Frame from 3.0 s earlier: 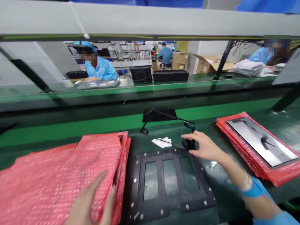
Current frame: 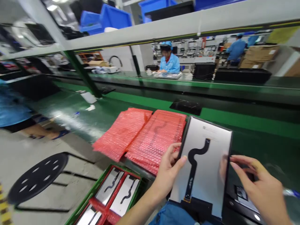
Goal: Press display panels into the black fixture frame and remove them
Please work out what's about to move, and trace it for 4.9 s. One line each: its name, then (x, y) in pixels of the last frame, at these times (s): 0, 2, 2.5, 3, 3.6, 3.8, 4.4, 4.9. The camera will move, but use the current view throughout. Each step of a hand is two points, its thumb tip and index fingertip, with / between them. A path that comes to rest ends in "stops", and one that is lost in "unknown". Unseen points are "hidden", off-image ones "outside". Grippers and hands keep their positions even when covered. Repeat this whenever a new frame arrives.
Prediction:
display panel with ribbon cable: (203, 166) (215, 158) (221, 159) (225, 167) (229, 176) stops
left hand: (186, 156)/(180, 148) (196, 154)/(198, 139) (214, 157)/(211, 140) (188, 149)/(185, 140) (190, 154)/(190, 142) (190, 155)/(190, 142) (190, 155)/(193, 143) (191, 155)/(195, 148)

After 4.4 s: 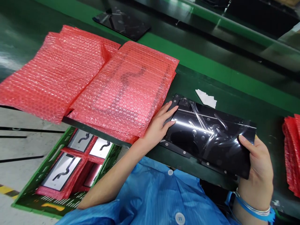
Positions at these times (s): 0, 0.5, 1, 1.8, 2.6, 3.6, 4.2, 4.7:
display panel with ribbon cable: (210, 137) (212, 134) (209, 132) (212, 130) (233, 130) (245, 131) (247, 107) outside
left hand: (174, 121)/(179, 106) (175, 121)/(181, 112) (175, 122)/(181, 112) (174, 121)/(179, 111) (221, 167)/(230, 155) (206, 88)/(204, 80) (182, 75)/(177, 82) (215, 97)/(203, 99)
right hand: (237, 136)/(239, 132) (235, 135)/(236, 131) (234, 133)/(235, 132) (230, 135)/(240, 147) (225, 119)/(237, 122) (266, 113)/(250, 126) (269, 124)/(247, 126) (276, 116)/(260, 123)

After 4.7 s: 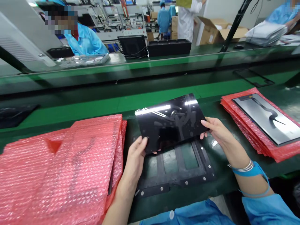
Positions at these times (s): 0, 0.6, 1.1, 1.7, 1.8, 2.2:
display panel with ribbon cable: (171, 124) (146, 100) (162, 92) (153, 99) stops
red bubble wrap sheet: (80, 166) (80, 166) (80, 166) (78, 176) (77, 174) outside
left hand: (150, 138)/(150, 139) (131, 137)/(137, 130) (142, 140)/(144, 133) (88, 161)/(88, 158) (83, 163)/(90, 163) outside
right hand: (199, 121)/(200, 127) (171, 95)/(174, 99) (185, 98)/(182, 95) (191, 129)/(188, 130) (195, 129)/(191, 129) (197, 128)/(193, 127)

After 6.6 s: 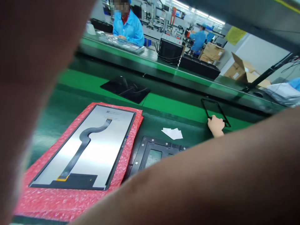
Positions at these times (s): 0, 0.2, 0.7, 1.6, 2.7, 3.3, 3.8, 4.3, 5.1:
display panel with ribbon cable: (89, 146) (89, 146) (89, 146) (90, 143) hidden (175, 182) (215, 143) (183, 182) (181, 182)
thin black plastic bezel: (216, 112) (209, 121) (176, 163) (173, 177) (201, 186) (201, 186) (201, 186) hidden hidden

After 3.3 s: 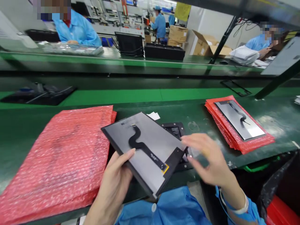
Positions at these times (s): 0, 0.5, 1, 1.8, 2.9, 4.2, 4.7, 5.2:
display panel with ribbon cable: (145, 150) (177, 112) (162, 152) (161, 153) (162, 150) (153, 148) (155, 147) (145, 135)
left hand: (138, 149)/(132, 145) (120, 159)/(115, 144) (122, 160)/(121, 145) (124, 160)/(126, 145) (126, 160)/(132, 148) (163, 132)/(159, 124) (124, 126)/(125, 126) (105, 126)/(108, 132)
right hand: (188, 152)/(180, 142) (201, 121)/(201, 118) (177, 133)/(179, 129) (174, 134)/(177, 131) (175, 133)/(186, 141) (176, 120)/(181, 124) (177, 119)/(181, 129) (174, 128)/(171, 131)

